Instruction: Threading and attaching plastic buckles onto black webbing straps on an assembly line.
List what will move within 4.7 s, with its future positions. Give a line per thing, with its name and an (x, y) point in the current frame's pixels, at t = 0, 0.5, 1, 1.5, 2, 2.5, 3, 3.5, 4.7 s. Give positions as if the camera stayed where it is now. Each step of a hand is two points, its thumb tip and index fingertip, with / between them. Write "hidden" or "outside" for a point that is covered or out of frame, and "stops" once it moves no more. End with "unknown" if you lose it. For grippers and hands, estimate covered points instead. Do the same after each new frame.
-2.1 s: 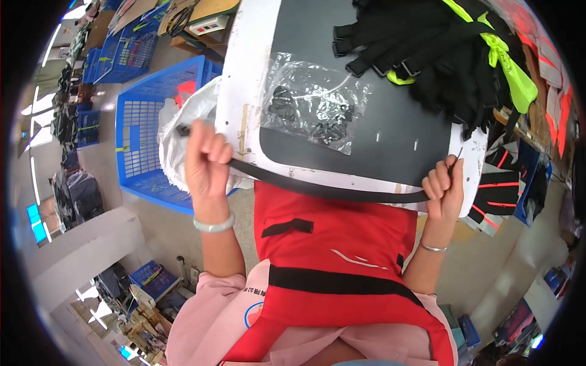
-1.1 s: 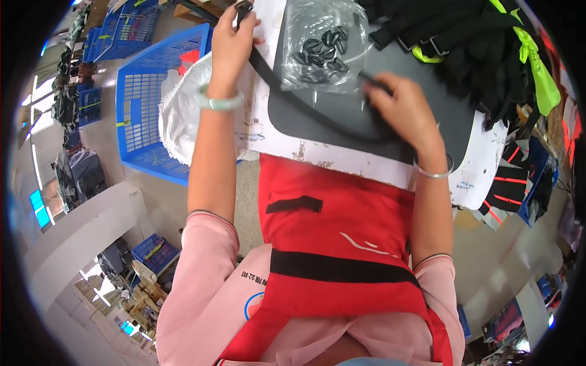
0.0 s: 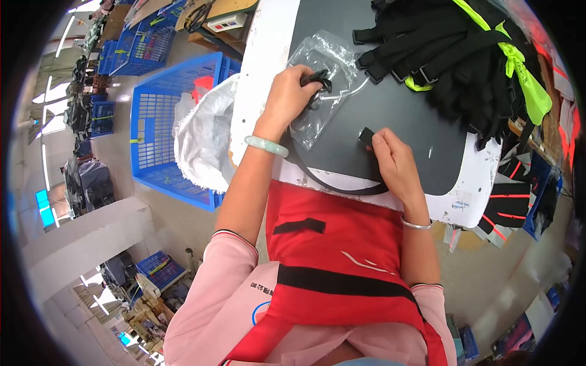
black webbing strap: (325, 186) (336, 192) (318, 211) (330, 220) (337, 220) (331, 220) (336, 222) (338, 176) (359, 157)
left hand: (318, 87)/(312, 78) (323, 92)/(314, 88) (321, 117)/(319, 120) (334, 148)/(333, 146) (345, 156)/(347, 155) (340, 167)/(342, 161) (347, 177)/(348, 173) (351, 164)/(353, 160) (370, 150)/(371, 148)
right hand: (376, 138)/(379, 147) (377, 144)/(381, 151) (327, 144)/(334, 137) (356, 165)/(360, 155) (354, 168)/(363, 166) (345, 179)/(350, 174) (350, 186)/(356, 183) (366, 172)/(374, 174) (374, 172)/(372, 174)

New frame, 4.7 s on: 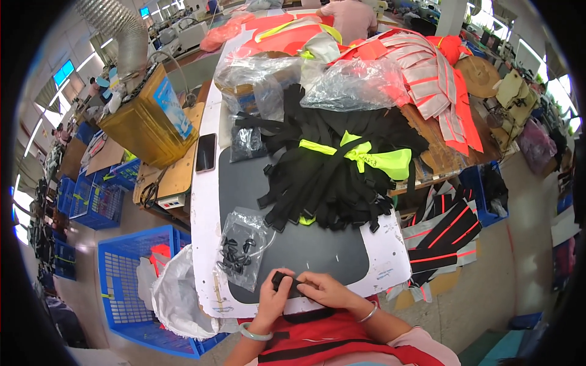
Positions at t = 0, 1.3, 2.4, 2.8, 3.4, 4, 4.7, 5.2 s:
black webbing strap: (286, 284) (326, 280) (300, 305) (190, 307) hidden hidden hidden hidden
black webbing strap: hidden hidden hidden hidden (300, 252) (287, 278) (292, 295) (298, 312)
left hand: (289, 277)/(292, 275) (298, 305)/(294, 285) (288, 303)/(291, 306) (108, 329)/(114, 317) (269, 293)/(264, 281) (217, 295)/(217, 291) (256, 251)/(254, 251) (282, 269)/(290, 269)
right hand: (299, 288)/(300, 290) (402, 227)/(396, 225) (298, 311)/(295, 295) (299, 253)/(294, 243) (309, 283)/(300, 282) (404, 216)/(397, 207) (304, 272)/(309, 269) (294, 274)/(298, 273)

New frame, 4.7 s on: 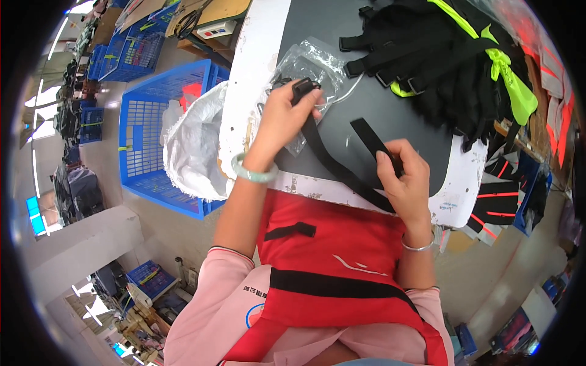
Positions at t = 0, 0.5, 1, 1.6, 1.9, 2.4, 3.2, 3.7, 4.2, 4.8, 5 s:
black webbing strap: (348, 178) (348, 206) (355, 212) (358, 213) (358, 214) (353, 208) (366, 192) (400, 190) (372, 192) (352, 186) (358, 194)
small black plastic buckle: hidden (347, 134) (358, 154) (362, 168) (366, 175) hidden hidden hidden hidden hidden hidden
left hand: (320, 100)/(315, 100) (352, 137)/(359, 141) (348, 146)/(360, 146) (354, 175)/(360, 164) (358, 174)/(363, 167) (355, 160)/(354, 164) (382, 204)/(370, 165) (352, 203)/(364, 176) (359, 202)/(365, 177) (345, 192)/(354, 172) (350, 201)/(360, 180)
right hand: (380, 154)/(387, 153) (366, 151)/(370, 153) (366, 158)/(372, 163) (371, 173)/(375, 173) (377, 177)/(382, 181) (370, 179)/(376, 173) (380, 179)/(369, 170) (494, 177)/(488, 175) (389, 187)/(393, 192) (376, 186)/(370, 185) (376, 193)/(368, 203)

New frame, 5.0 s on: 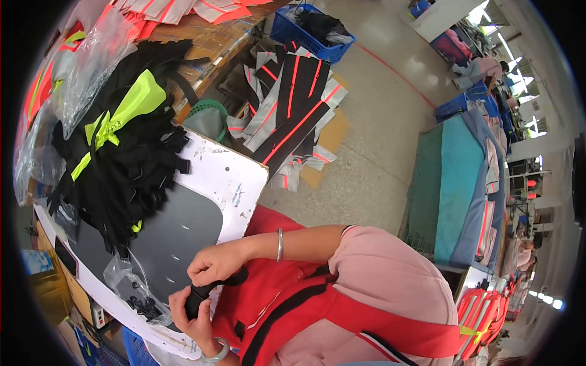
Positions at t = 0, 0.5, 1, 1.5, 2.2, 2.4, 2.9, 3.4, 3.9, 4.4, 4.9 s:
black webbing strap: (200, 295) (201, 293) (208, 283) (200, 290) (210, 276) (205, 269) (200, 265) (186, 282) (186, 342) outside hidden
left hand: (208, 299)/(189, 290) (215, 293)/(194, 282) (219, 293)/(197, 279) (212, 294)/(193, 283) (223, 277)/(210, 258) (215, 269)/(203, 258) (189, 271)/(197, 263) (145, 322)/(143, 303) unknown
right hand: (198, 283)/(210, 286) (199, 280)/(208, 281) (202, 269)/(216, 270) (202, 275)/(210, 273) (219, 263)/(227, 259) (212, 264)/(222, 258) (198, 272)/(195, 253) (213, 274)/(209, 255) unknown

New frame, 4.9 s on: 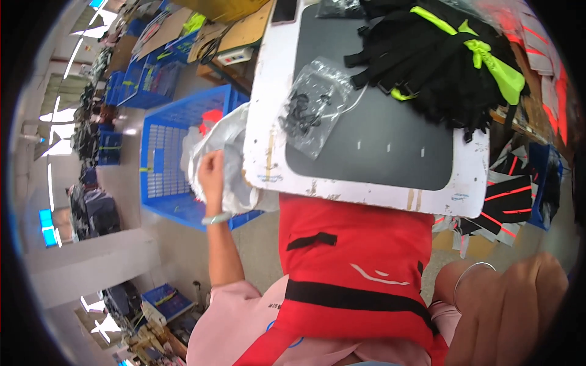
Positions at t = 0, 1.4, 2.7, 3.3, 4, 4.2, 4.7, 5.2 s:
black webbing strap: hidden hidden (366, 184) (360, 182) (362, 172) (363, 170) (363, 191) (367, 207)
small black plastic buckle: hidden hidden hidden hidden hidden hidden (362, 109) (386, 140)
left hand: (220, 154)/(221, 154) (380, 75)/(377, 64) (328, 124)/(324, 115) (339, 111)/(333, 102) (342, 96)/(336, 85) (336, 97)/(330, 85) (357, 110)/(355, 112) (379, 149)/(375, 141)
right hand: (483, 302)/(491, 310) (429, 168)/(423, 165) (406, 170)/(413, 169) (390, 168)/(399, 170) (392, 168)/(400, 168) (395, 167)/(402, 169) (398, 149)/(404, 155) (396, 154)/(403, 159)

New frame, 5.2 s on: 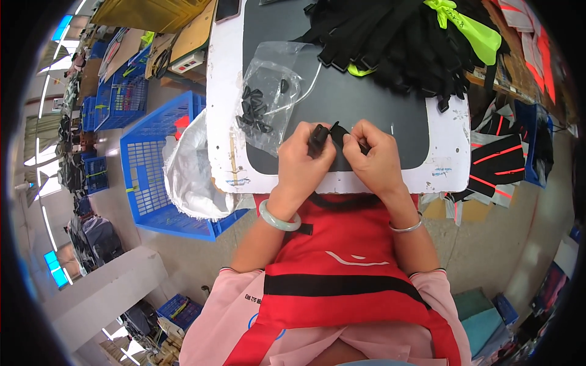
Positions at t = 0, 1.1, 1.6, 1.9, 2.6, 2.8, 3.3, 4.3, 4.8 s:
black webbing strap: (328, 200) (336, 210) (338, 209) (341, 215) (349, 211) (355, 213) (363, 154) (346, 179) (336, 176)
small black plastic buckle: (334, 127) (342, 150) (340, 150) hidden hidden hidden hidden hidden hidden
left hand: (328, 138)/(323, 131) (335, 150)/(336, 145) (340, 154)/(338, 144) (350, 158)/(352, 152) (317, 141)/(348, 138) (349, 163)/(351, 134) (337, 171)/(337, 154) (358, 191)/(355, 165) (317, 171)/(317, 180)
right hand: (347, 140)/(357, 143) (353, 148)/(355, 153) (351, 153)/(356, 153) (354, 153)/(359, 151) (349, 148)/(346, 157) (361, 142)/(349, 147) (436, 131)/(428, 129) (361, 173)/(359, 157) (340, 187)/(342, 162)

